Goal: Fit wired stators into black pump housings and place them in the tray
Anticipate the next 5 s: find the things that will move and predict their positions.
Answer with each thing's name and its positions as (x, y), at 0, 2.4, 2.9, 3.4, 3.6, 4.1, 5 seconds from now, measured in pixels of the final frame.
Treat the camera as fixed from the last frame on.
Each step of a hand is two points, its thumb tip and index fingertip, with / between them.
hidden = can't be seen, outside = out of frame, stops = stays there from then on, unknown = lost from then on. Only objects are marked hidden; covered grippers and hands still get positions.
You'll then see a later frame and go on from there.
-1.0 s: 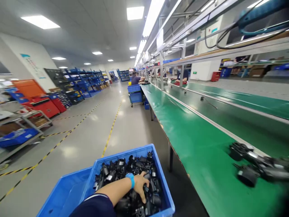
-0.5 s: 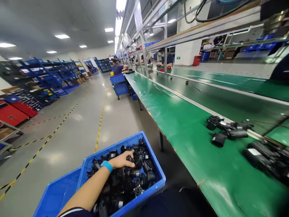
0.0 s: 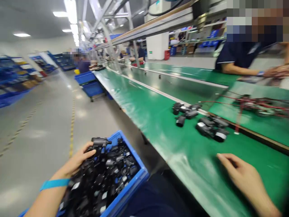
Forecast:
black pump housing: hidden (222, 131) (222, 131) (222, 131) (224, 130) (235, 162) (237, 161)
right hand: (218, 157)/(218, 159) (260, 109)/(253, 109) (221, 110)/(222, 112) outside outside (248, 98)/(254, 95) (259, 171)/(254, 153)

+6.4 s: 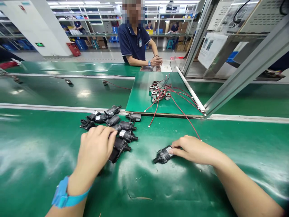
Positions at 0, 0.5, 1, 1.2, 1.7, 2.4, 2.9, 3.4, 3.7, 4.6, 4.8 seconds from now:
black pump housing: (120, 145) (125, 149) (149, 166) (159, 182) (155, 161) (159, 167) (156, 165) (165, 171) (169, 165) (162, 147) (162, 147)
black pump housing: (128, 136) (128, 136) (128, 136) (128, 136) (128, 136) (128, 136) (128, 136) (128, 136) (129, 136) (149, 163) (150, 162)
stator with red wires: hidden hidden hidden hidden (179, 152) (160, 166) (154, 164) hidden hidden hidden hidden
left hand: (118, 135)/(118, 133) (120, 152)/(125, 144) (152, 178)/(153, 158) (164, 198)/(166, 174) (157, 169)/(156, 148) (161, 176)/(153, 151) (156, 174)/(163, 171) (154, 167)/(159, 157) (122, 134)/(123, 128) (147, 169)/(149, 147) (148, 171)/(153, 154)
right hand: (169, 150)/(171, 154) (164, 101)/(163, 101) (153, 92)/(154, 89) (153, 88)/(154, 85) (188, 164)/(187, 140) (155, 186)/(162, 160) (160, 179)/(158, 167) (173, 178)/(168, 165) (177, 174)/(182, 171) (158, 101)/(159, 97) (154, 101)/(150, 92)

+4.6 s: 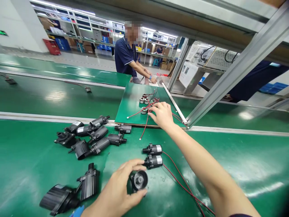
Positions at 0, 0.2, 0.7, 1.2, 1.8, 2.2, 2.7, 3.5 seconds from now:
black pump housing: (139, 180) (140, 179) (143, 180) (149, 183) (148, 187) (149, 187) (149, 179) (147, 170)
stator with red wires: hidden hidden (158, 93) (212, 170) (155, 186) (152, 186) hidden hidden
left hand: (139, 187)/(142, 162) (139, 190)/(145, 169) (142, 191)/(148, 171) (149, 193)/(149, 163) (150, 196)/(149, 164) (152, 195)/(153, 185) (149, 190)/(157, 183) (141, 172)/(148, 167)
right hand: (149, 113)/(149, 110) (144, 113)/(141, 104) (156, 99)/(156, 88) (199, 201)/(196, 166) (147, 207)/(162, 184) (151, 203)/(152, 180) (155, 193)/(152, 179) (159, 154)/(153, 145)

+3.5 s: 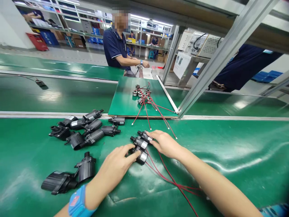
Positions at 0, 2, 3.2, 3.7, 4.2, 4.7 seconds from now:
black pump housing: (145, 137) (145, 135) hidden hidden (138, 142) (135, 143)
black pump housing: (140, 143) (140, 143) hidden hidden (126, 146) (126, 143)
black pump housing: (140, 156) (127, 145) (127, 143) (126, 145) (125, 147) (172, 166)
left hand: (133, 157)/(139, 152) (127, 152)/(126, 139) (129, 154)/(128, 134) unknown

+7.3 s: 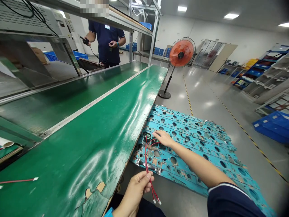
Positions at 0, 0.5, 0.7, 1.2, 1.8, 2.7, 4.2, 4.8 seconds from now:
left hand: (152, 172)/(153, 173) (159, 164)/(160, 163) (157, 161)/(157, 160) (160, 182)/(161, 169) (152, 164)/(150, 153) (148, 196)/(148, 170) unknown
right hand: (152, 132)/(153, 133) (158, 175)/(152, 171) (160, 167)/(155, 165) (165, 160)/(160, 159) (166, 163)/(160, 159) (161, 163)/(157, 157) (152, 155)/(146, 153) (156, 159)/(148, 153)

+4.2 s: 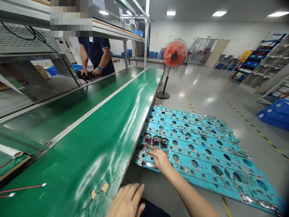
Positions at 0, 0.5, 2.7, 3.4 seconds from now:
right hand: (154, 155)/(148, 153) (158, 158)/(149, 153) outside unknown

